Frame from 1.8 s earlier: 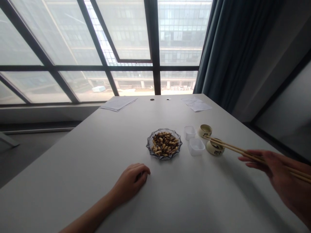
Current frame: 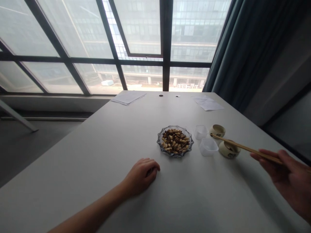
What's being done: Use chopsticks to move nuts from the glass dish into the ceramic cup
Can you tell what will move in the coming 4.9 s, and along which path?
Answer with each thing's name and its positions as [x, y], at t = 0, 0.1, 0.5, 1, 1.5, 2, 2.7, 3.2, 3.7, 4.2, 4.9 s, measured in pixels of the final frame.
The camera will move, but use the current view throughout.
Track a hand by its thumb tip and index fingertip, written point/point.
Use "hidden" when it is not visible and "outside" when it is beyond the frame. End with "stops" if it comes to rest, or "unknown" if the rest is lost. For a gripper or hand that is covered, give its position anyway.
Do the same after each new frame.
pair of wooden chopsticks: [258, 153] [260, 154] [274, 163] [297, 177] [187, 144] [186, 145] [190, 144] stops

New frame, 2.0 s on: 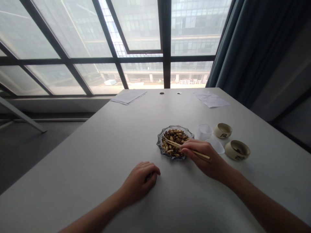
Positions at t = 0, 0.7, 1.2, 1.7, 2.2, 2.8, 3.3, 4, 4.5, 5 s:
pair of wooden chopsticks: [188, 150] [193, 148] [192, 148] [194, 148] [195, 147] [194, 147] [223, 150] outside [224, 156] [181, 147]
right hand: [185, 151]/[180, 153] [188, 145]/[185, 152] [187, 149]/[183, 151] [189, 149]/[184, 151] [190, 145]/[188, 150] [189, 145]/[186, 149] [217, 144]/[210, 143] outside [223, 152]/[212, 151] [174, 145]/[176, 152]

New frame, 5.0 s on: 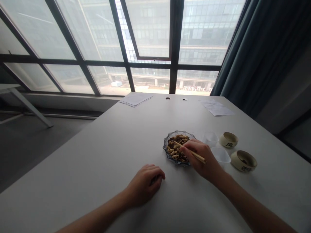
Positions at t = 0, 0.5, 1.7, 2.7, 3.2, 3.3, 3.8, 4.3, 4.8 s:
pair of wooden chopsticks: [190, 152] [198, 152] [210, 145] [207, 145] [201, 148] [201, 148] [208, 147] [302, 179] outside
right hand: [183, 149]/[184, 157] [191, 148]/[190, 155] [202, 140]/[197, 144] [200, 142]/[195, 145] [195, 145]/[192, 150] [195, 146]/[191, 151] [202, 140]/[197, 143] outside/[304, 175] outside

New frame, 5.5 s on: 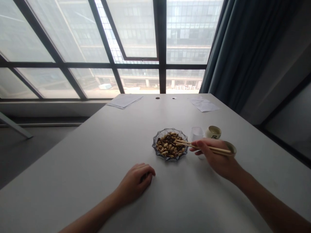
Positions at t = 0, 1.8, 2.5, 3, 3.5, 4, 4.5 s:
pair of wooden chopsticks: [203, 147] [273, 166] [244, 158] [222, 153] [188, 143] [186, 144] [186, 142]
right hand: [197, 142]/[191, 147] [286, 158]/[269, 161] unknown

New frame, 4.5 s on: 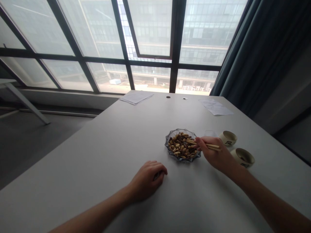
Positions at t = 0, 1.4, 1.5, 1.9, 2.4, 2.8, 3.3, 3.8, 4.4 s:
pair of wooden chopsticks: [203, 144] [206, 144] [206, 144] [250, 148] outside outside outside outside outside
right hand: [195, 139]/[198, 151] [200, 139]/[196, 145] [200, 139]/[196, 144] [239, 138]/[230, 138] outside/[310, 183] outside/[303, 181] outside outside/[303, 181] outside/[292, 191]

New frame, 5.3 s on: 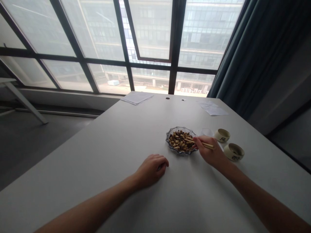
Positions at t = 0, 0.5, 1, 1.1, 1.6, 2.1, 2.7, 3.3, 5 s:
pair of wooden chopsticks: [199, 142] [200, 140] [200, 138] [200, 137] [197, 139] [197, 142] [197, 143] [283, 166] [197, 139]

